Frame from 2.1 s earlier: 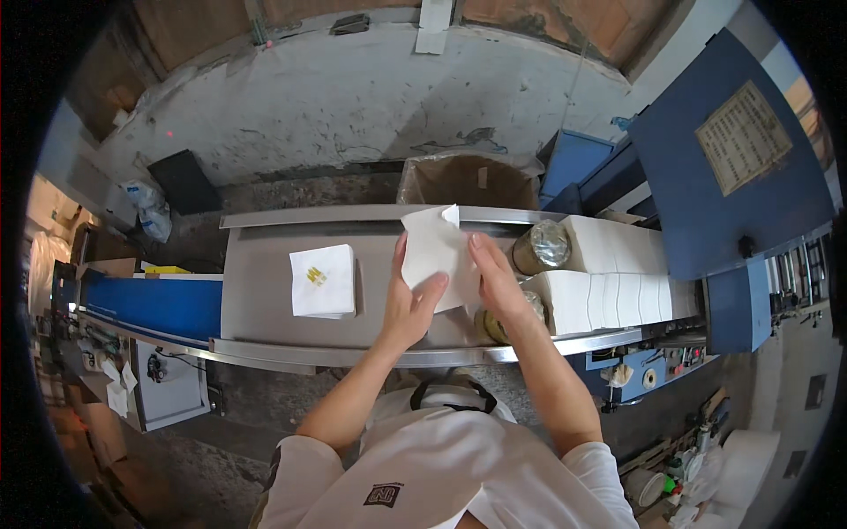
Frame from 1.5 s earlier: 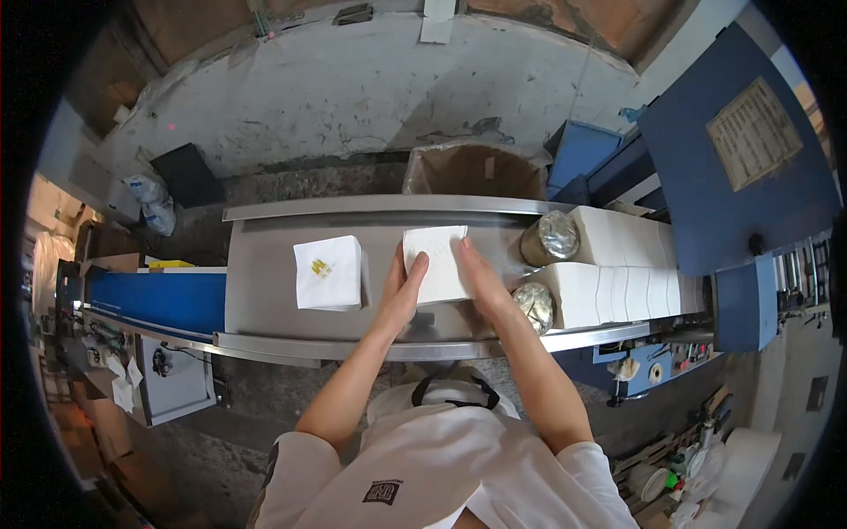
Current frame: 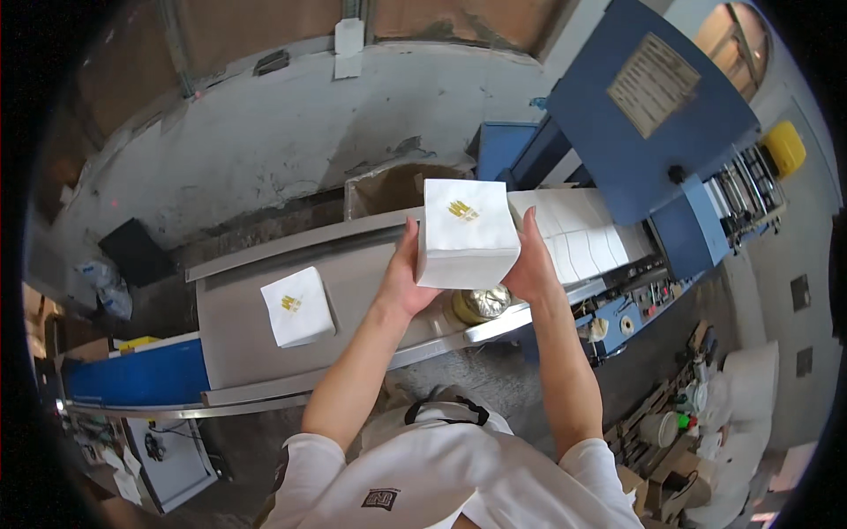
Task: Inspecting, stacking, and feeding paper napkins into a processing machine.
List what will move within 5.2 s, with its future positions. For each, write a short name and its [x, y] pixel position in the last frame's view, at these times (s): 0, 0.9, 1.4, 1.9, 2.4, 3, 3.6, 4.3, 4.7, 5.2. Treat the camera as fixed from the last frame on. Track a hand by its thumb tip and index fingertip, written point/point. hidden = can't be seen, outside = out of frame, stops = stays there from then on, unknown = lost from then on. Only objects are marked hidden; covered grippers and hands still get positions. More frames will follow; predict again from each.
stack of white napkins with gold logo: [467, 234] [441, 418] [352, 474] [305, 519] [288, 480] [318, 486] [311, 496] [295, 477] [284, 464] [287, 467]
left hand: [410, 220]/[455, 217] [427, 414]/[431, 403] [319, 496]/[312, 453] [252, 521]/[276, 475] [266, 495]/[257, 453] [268, 478]/[280, 447] [270, 493]/[270, 450] [249, 460]/[280, 444] [237, 446]/[274, 430] [246, 450]/[278, 435]
right hand: [533, 209]/[484, 214] [481, 416]/[483, 382] [372, 464]/[359, 421] [288, 512]/[270, 470] [330, 454]/[297, 445] [374, 477]/[331, 454] [357, 522]/[330, 458] [342, 480]/[336, 439] [324, 472]/[311, 444] [301, 470]/[302, 441]

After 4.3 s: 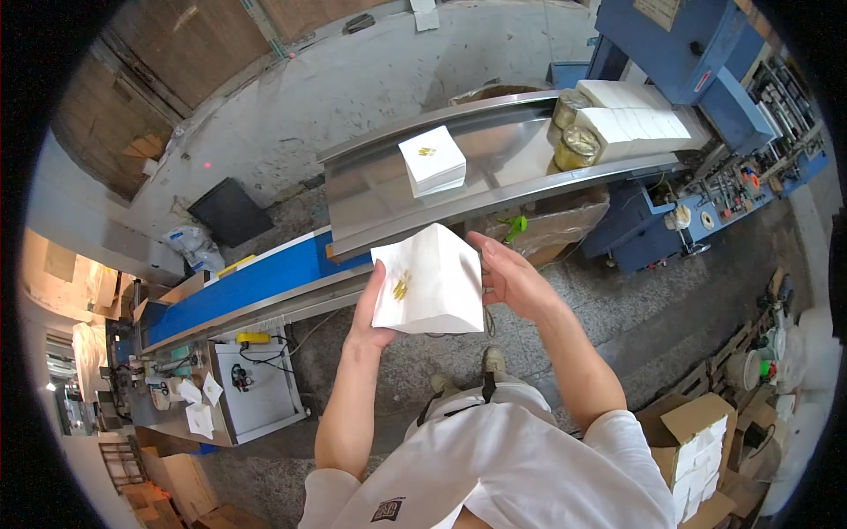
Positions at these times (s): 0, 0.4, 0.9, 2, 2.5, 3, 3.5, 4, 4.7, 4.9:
stack of white napkins with gold logo: [429, 280] [419, 266] [424, 263] [403, 217] [402, 221] [415, 226] [437, 215] [460, 215] [467, 227] [448, 238]
small bunch of white printed napkins: hidden hidden hidden [559, 177] [548, 99] [542, 255] [547, 223] hidden hidden hidden
loose white printed napkin: hidden hidden hidden hidden hidden hidden hidden hidden [471, 222] [509, 211]
left hand: [382, 263]/[414, 257] [368, 259]/[409, 245] [379, 260]/[416, 243] [352, 222]/[389, 202] [349, 235]/[388, 210] [363, 233]/[400, 211] [380, 223]/[419, 200] [391, 230]/[433, 205] [431, 246]/[458, 222] [423, 249]/[456, 226]
right hand: [487, 249]/[475, 236] [473, 231]/[453, 234] [448, 235]/[450, 214] [593, 144]/[590, 138] [588, 88]/[586, 83] [580, 240]/[573, 236] [560, 212]/[573, 205] [559, 219]/[564, 214] [522, 225]/[529, 220] [557, 223]/[564, 224]

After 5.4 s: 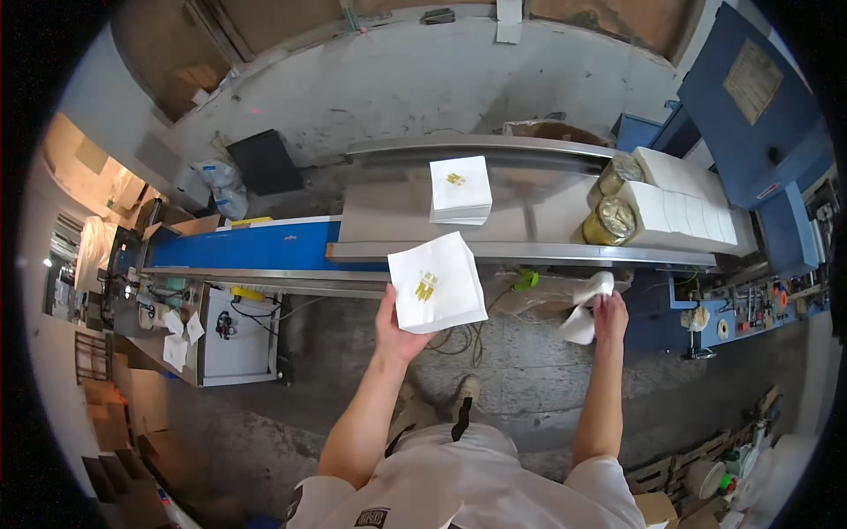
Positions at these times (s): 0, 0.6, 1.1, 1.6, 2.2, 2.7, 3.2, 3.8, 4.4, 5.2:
stack of white napkins with gold logo: [437, 283] [432, 289] [454, 310] [448, 272] [401, 232] [397, 215] [395, 208] [385, 213] stops
small bunch of white printed napkins: hidden hidden hidden hidden hidden hidden hidden [415, 179] [459, 161] [458, 158]
left hand: [390, 284]/[428, 269] [383, 285]/[425, 268] [422, 292]/[450, 291] [390, 237]/[431, 251] [366, 219]/[378, 208] [373, 204]/[382, 197] [375, 197]/[382, 191] [365, 189]/[360, 189] [426, 167]/[441, 163] [428, 166]/[429, 136]
right hand: [613, 296]/[616, 289] [584, 270]/[588, 266] [502, 281]/[510, 249] [473, 244]/[464, 249] [411, 213]/[425, 205] [407, 201]/[422, 199] [410, 194]/[424, 193] [429, 165]/[440, 172] [495, 140]/[487, 143] [486, 155]/[488, 151]

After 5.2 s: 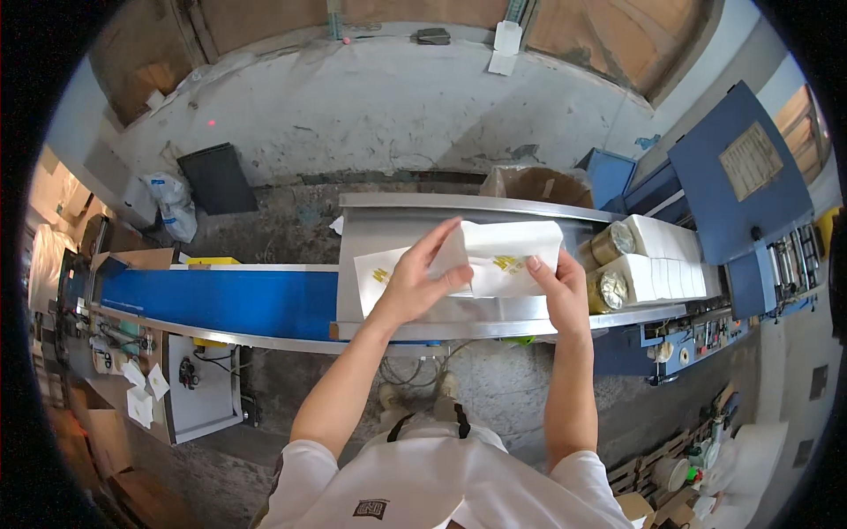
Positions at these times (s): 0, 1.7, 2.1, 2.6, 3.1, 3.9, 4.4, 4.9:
stack of white napkins with gold logo: [480, 260] [480, 260] [487, 260] [519, 256] [527, 254] [517, 254] [520, 267] [492, 270]
small bunch of white printed napkins: [500, 259] [476, 257] hidden hidden hidden hidden hidden hidden
left hand: [473, 271]/[462, 223] [455, 243]/[440, 238] [460, 239]/[458, 258] [510, 259]/[490, 245] [509, 297]/[490, 237] [483, 243]/[504, 247] [480, 257]/[503, 257] [462, 268]/[450, 260]
right hand: [533, 261]/[528, 250] [502, 253]/[512, 234] [509, 255]/[516, 240] [536, 291]/[535, 264] [533, 293]/[545, 253] [514, 285]/[522, 250] [555, 248]/[527, 251] [512, 257]/[514, 252]

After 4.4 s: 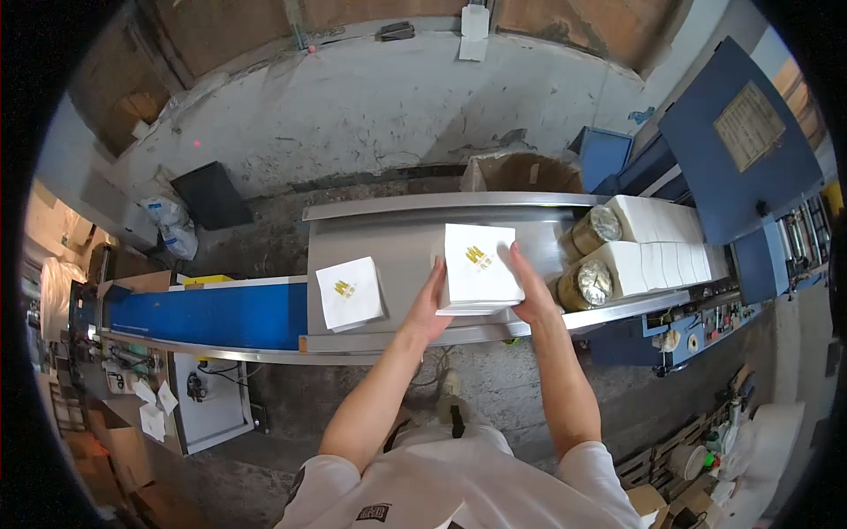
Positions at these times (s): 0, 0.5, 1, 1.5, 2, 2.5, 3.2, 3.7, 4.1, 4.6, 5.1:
stack of white napkins with gold logo: [479, 268] [456, 272] [463, 271] [463, 271] [463, 271] [459, 271] [474, 277] [471, 337] [381, 392] [219, 416] [155, 389]
thin bunch of folded white napkins: hidden hidden [352, 291] [383, 293] [464, 263] hidden hidden hidden hidden hidden hidden
left hand: [436, 261]/[467, 258] [421, 273]/[412, 265] [342, 280]/[338, 267] [374, 299]/[370, 289] [442, 259]/[435, 250] [439, 256]/[433, 257] [469, 270]/[452, 259] [455, 353]/[438, 303] [362, 374]/[355, 361] [228, 433]/[226, 399] [182, 430]/[183, 425]
right hand: [521, 244]/[494, 249] [478, 256]/[485, 249] [530, 263]/[528, 254] [496, 308]/[503, 273] [488, 258]/[492, 249] [481, 265]/[493, 254] [502, 273]/[496, 267] [498, 357]/[504, 306] [404, 392]/[409, 356] [242, 404]/[248, 375] [162, 373]/[162, 354]

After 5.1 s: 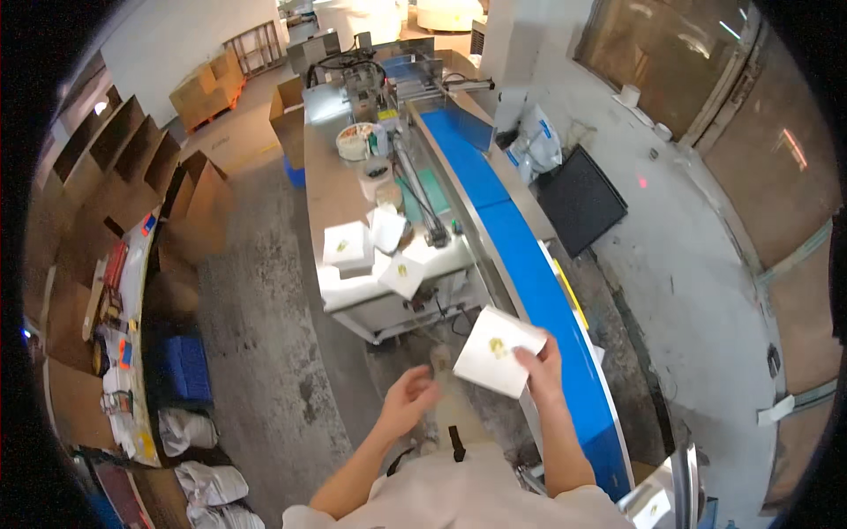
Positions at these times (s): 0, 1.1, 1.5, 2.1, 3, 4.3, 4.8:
stack of white napkins with gold logo: [500, 350] [437, 124] [441, 119] [441, 119] hidden hidden hidden
left hand: [441, 393]/[432, 372] [404, 319]/[395, 328] [402, 329]/[392, 330] [480, 433]/[486, 430] outside outside outside
right hand: [522, 350]/[536, 329] [452, 127]/[453, 138] [485, 145]/[478, 146] [580, 505]/[579, 495] outside unknown

